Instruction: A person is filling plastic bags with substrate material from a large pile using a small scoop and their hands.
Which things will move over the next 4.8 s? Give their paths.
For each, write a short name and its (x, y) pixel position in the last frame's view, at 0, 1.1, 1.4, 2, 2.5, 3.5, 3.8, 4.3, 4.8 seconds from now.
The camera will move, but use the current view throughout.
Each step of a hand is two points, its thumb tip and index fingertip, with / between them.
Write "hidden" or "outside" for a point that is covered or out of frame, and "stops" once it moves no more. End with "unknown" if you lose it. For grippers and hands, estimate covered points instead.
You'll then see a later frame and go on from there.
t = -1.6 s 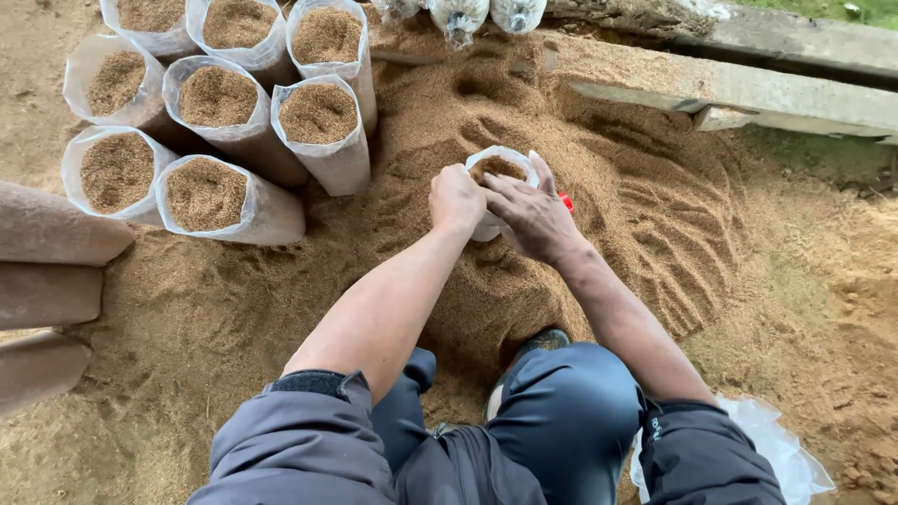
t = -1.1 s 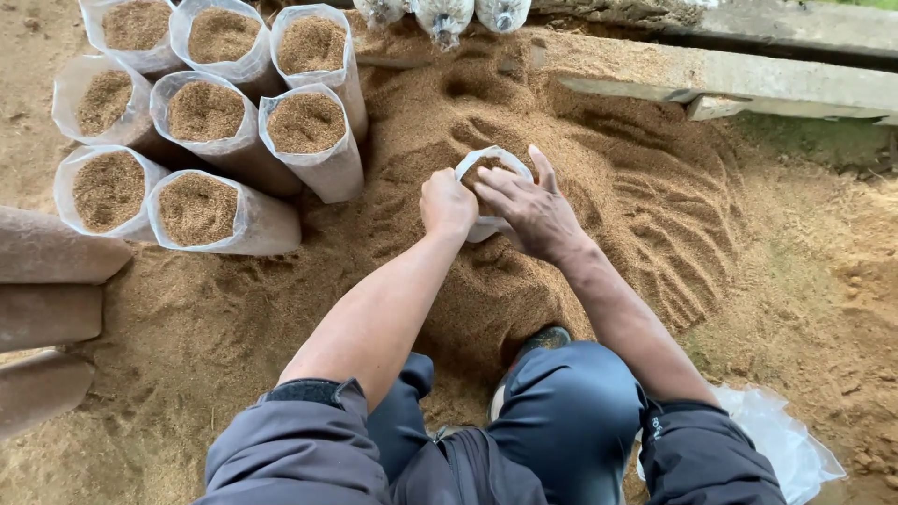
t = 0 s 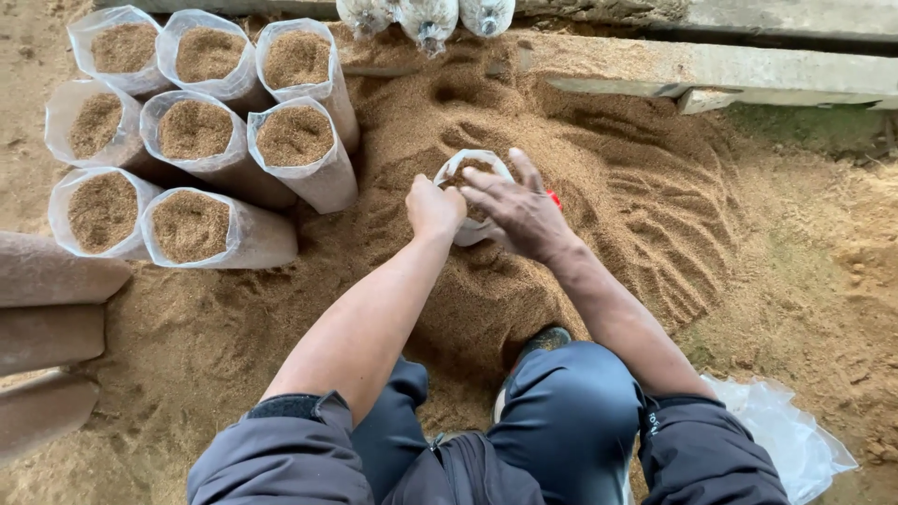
translucent plastic bag of substrate: (474, 188) (474, 186) (474, 185) (479, 186) (487, 179) (502, 179) (495, 185) stops
small red plastic scoop: (553, 201) (553, 201) (553, 201) (539, 204) (607, 194) (573, 161) (517, 168) (552, 155) (532, 216)
left hand: (443, 193)/(429, 179) (441, 171)/(444, 164) (447, 172)/(443, 166) (460, 179)/(444, 173) (466, 177)/(461, 185) (483, 171)/(480, 183) (483, 172)/(480, 183) (473, 174)/(472, 185) (465, 178)/(463, 182)
right hand: (488, 232)/(466, 192) (485, 221)/(491, 214) (477, 233)/(477, 198) (534, 221)/(545, 194) (593, 204)/(619, 191) (586, 172)/(591, 151) (513, 190)/(526, 152) (570, 170)/(579, 157) (526, 229)/(539, 203)

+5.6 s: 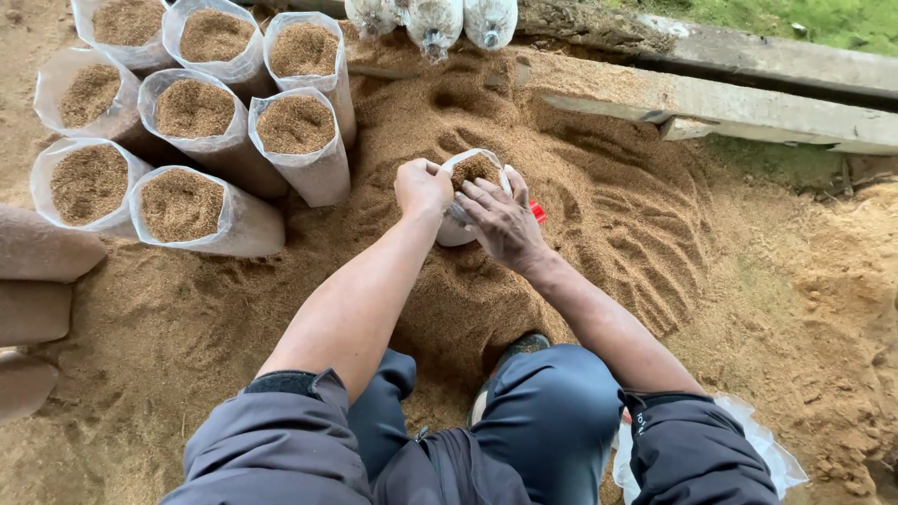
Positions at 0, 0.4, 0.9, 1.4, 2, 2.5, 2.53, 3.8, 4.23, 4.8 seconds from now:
translucent plastic bag of substrate: (467, 189) (465, 187) (472, 188) (473, 187) (469, 186) (467, 185) (467, 184) (478, 176) stops
left hand: (449, 174)/(449, 175) (454, 180)/(447, 181) (445, 177)/(448, 171) (453, 176)/(456, 169) (444, 166)/(449, 165) (443, 162)/(451, 167) (443, 162)/(451, 167) (452, 163)/(455, 157) (451, 165)/(445, 163) (462, 168)/(449, 162)
right hand: (466, 228)/(456, 195) (469, 207)/(472, 192) (500, 173)/(503, 169) (496, 161)/(495, 166) (467, 220)/(462, 167) (477, 217)/(467, 202) (477, 220)/(463, 201) (482, 226)/(468, 176) (467, 216)/(465, 179) (516, 229)/(527, 205)

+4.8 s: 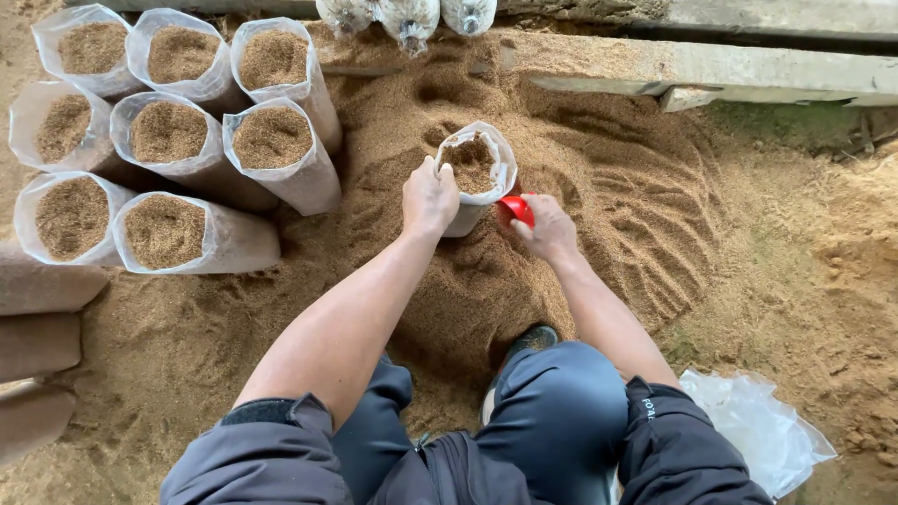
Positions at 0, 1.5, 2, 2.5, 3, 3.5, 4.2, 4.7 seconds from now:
translucent plastic bag of substrate: (473, 173) (481, 171) (477, 181) (477, 172) (476, 172) (474, 176) (462, 177) (459, 184)
small red plastic scoop: (516, 210) (559, 166) (496, 152) (547, 145) (536, 225) (540, 250) hidden hidden
left hand: (448, 168)/(435, 162) (449, 162)/(444, 153) (452, 160)/(451, 150) (444, 162)/(442, 152) (443, 166)/(442, 164) (439, 168)/(448, 179) (431, 160)/(440, 164) (429, 170)/(434, 176)
right hand: (513, 223)/(523, 197) (571, 171)/(567, 161) (484, 177)/(507, 137) (562, 160)/(565, 153) (527, 237)/(547, 218) (504, 178)/(501, 199) (464, 217)/(451, 171) (471, 213)/(457, 187)

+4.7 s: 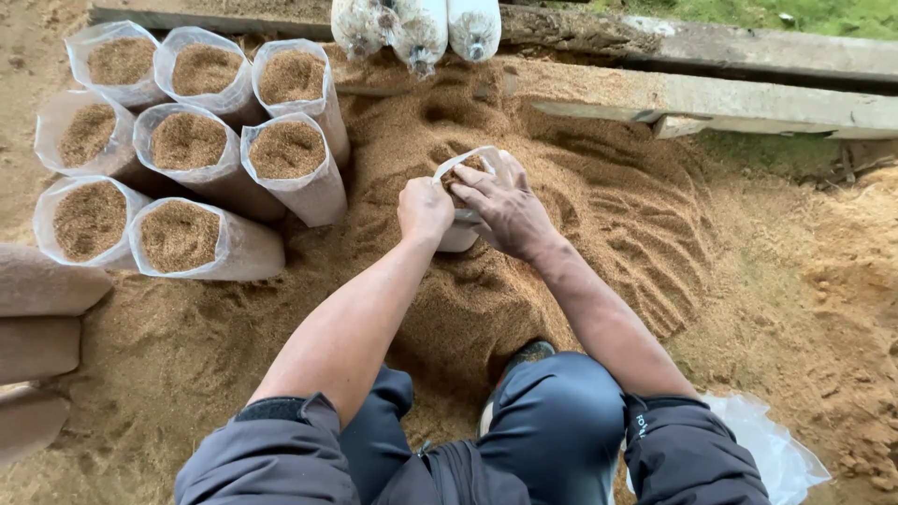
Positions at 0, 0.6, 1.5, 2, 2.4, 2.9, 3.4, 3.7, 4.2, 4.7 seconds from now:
small red plastic scoop: hidden hidden (544, 243) (549, 219) (520, 157) (545, 149) (528, 243) (532, 262) stops
right hand: (475, 222)/(462, 196) (468, 218)/(475, 214) (537, 245)/(555, 222) (557, 223)/(556, 219) (519, 173)/(540, 137) (550, 170)/(570, 146) (520, 257)/(541, 226) (493, 215)/(507, 176) (472, 217)/(472, 211) (481, 226)/(455, 192)

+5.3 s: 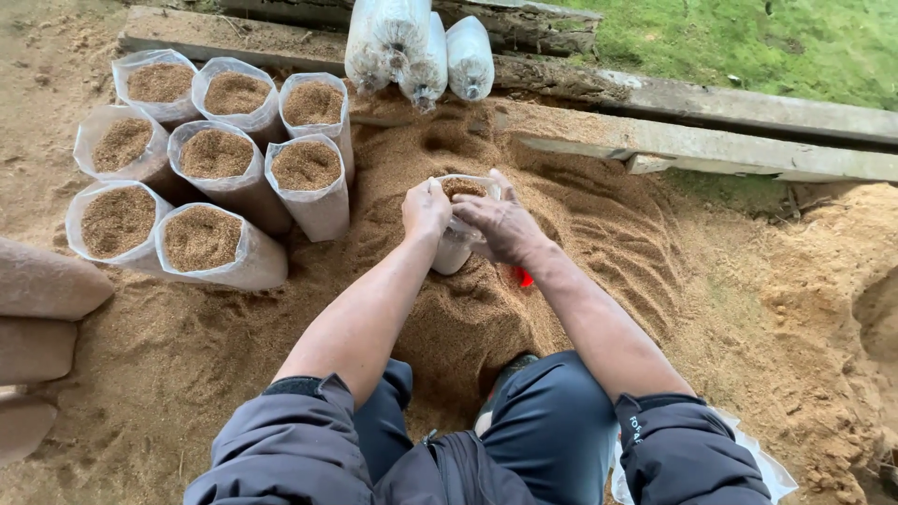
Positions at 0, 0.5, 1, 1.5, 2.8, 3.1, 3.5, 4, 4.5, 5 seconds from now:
translucent plastic bag of substrate: (459, 219) (459, 217) (460, 212) (459, 214) (464, 205) (469, 201) (472, 202) (471, 206) (469, 208) (462, 217)
small red plastic scoop: (523, 276) (523, 276) (523, 276) (523, 276) (522, 260) (559, 245) (540, 261) (541, 245) (529, 166) (495, 166)
left hand: (434, 180)/(439, 188) (437, 179)/(445, 185) (438, 186)/(442, 189) (433, 178)/(434, 179) (451, 183)/(421, 175) (461, 188)/(420, 162) (455, 187)/(427, 168) (444, 196)/(439, 185) (441, 194)/(451, 176) (437, 195)/(445, 170)
right hand: (471, 241)/(459, 215) (466, 240)/(443, 199) (472, 227)/(473, 221) (483, 227)/(478, 212) (518, 267)/(524, 246) (547, 251)/(564, 238) (527, 263)/(543, 251) (546, 245)/(545, 243) (541, 175)/(539, 163) (496, 188)/(507, 159)

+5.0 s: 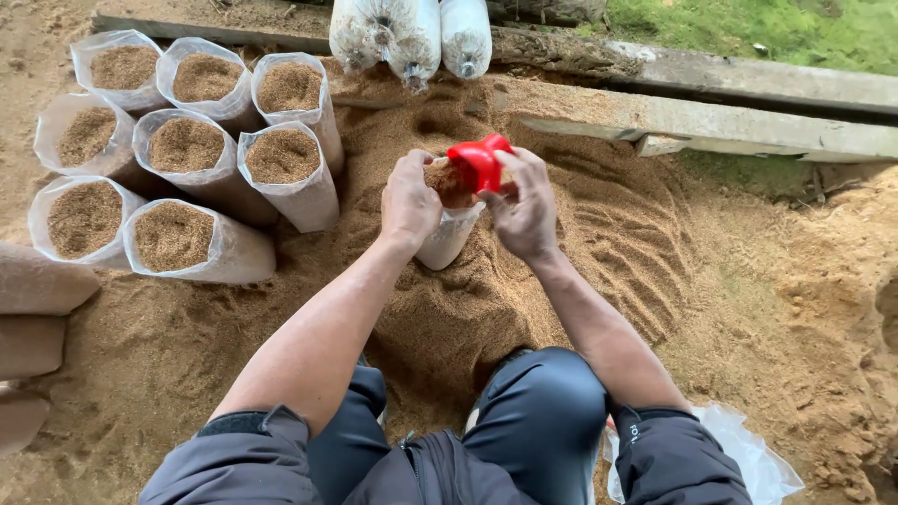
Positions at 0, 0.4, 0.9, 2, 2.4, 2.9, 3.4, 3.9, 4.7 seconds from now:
small red plastic scoop: (480, 163) (543, 209) (531, 272) stops
left hand: (423, 190)/(432, 163) (440, 187)/(412, 168) (423, 178)/(416, 165) (429, 181)/(417, 170) (423, 168)/(430, 169) (427, 171)/(436, 183) (423, 176)/(432, 187) (423, 177)/(423, 184) (417, 170)/(425, 182)
right hand: (483, 186)/(496, 153) (540, 217)/(559, 202) (506, 219)/(520, 195) (468, 230)/(456, 202) (461, 236)/(438, 195) (464, 234)/(456, 210) (468, 230)/(469, 225) (470, 226)/(474, 226) (457, 244)/(430, 182)

